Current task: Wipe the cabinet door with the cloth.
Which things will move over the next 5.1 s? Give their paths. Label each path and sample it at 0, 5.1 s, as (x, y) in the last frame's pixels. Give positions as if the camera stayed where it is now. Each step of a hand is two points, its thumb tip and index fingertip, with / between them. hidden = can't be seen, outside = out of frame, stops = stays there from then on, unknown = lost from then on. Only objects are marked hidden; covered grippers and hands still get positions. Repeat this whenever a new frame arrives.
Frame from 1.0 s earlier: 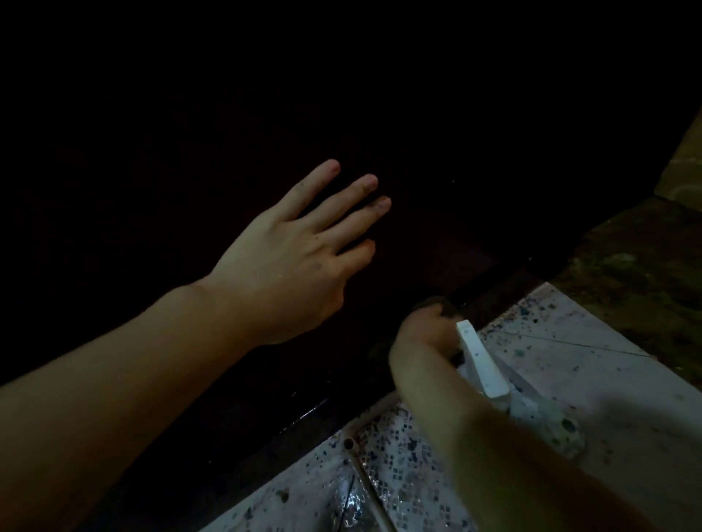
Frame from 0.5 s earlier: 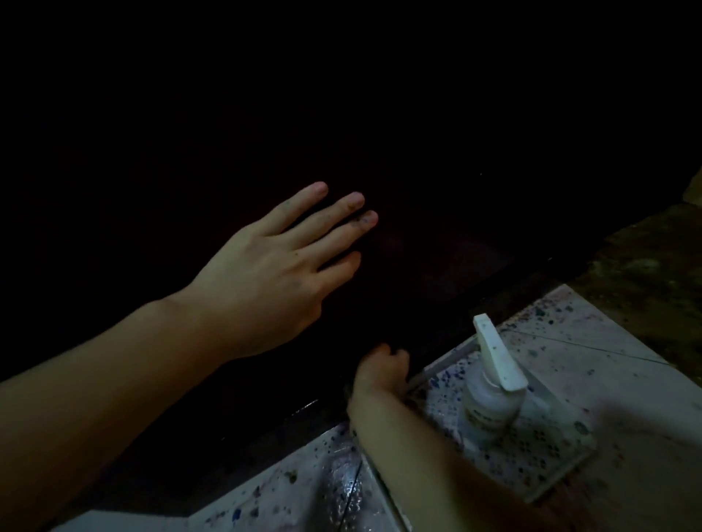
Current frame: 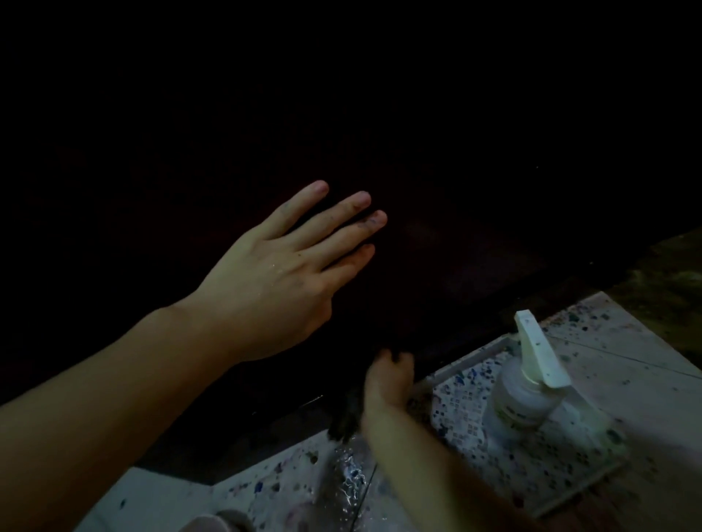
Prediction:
dark green cloth: (353, 404) (292, 455)
left hand: (334, 279)/(368, 233) (243, 358)/(277, 319)
right hand: (388, 349)/(391, 345) (319, 386)/(320, 373)

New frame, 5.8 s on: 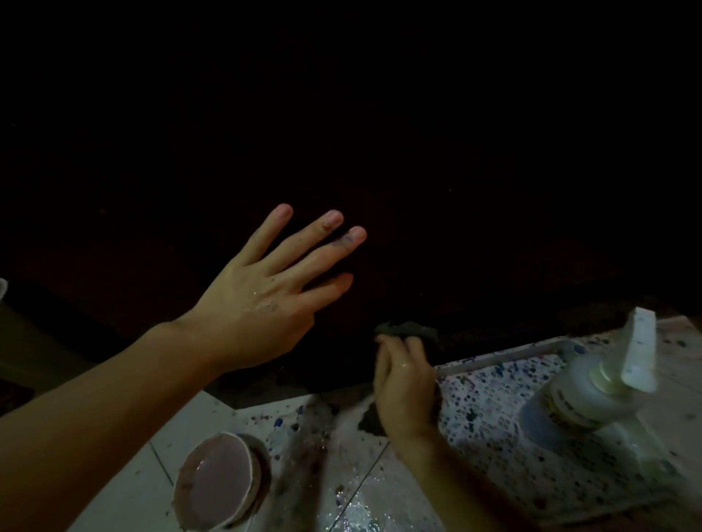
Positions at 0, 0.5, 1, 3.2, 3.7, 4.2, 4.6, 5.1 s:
dark green cloth: (399, 367) (446, 359) (500, 325) hidden hidden (468, 353) (533, 248) (642, 238)
left hand: (309, 294)/(345, 267) (367, 252)/(412, 214) (383, 267)/(419, 232) (398, 267)/(423, 240) (395, 271)/(424, 240) (406, 272)/(428, 242) (508, 304)/(510, 222) (659, 263)/(650, 161)
right hand: (379, 352)/(374, 341) (389, 315)/(389, 307) (543, 291)/(552, 282) unknown

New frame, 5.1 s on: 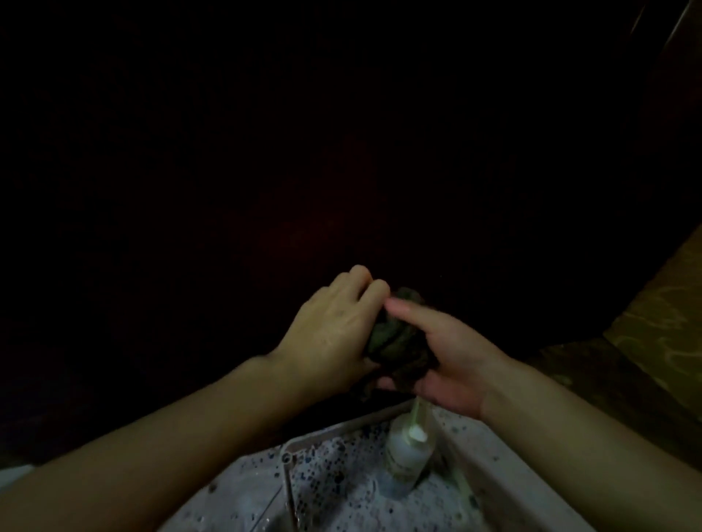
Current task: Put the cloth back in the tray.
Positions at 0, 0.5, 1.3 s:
dark green cloth: (399, 340) (351, 471) (339, 492)
left hand: (396, 359)/(387, 300) (333, 418)/(348, 378) (293, 503)/(288, 499)
right hand: (374, 307)/(354, 305) (321, 467)/(341, 457) (472, 504)/(476, 514)

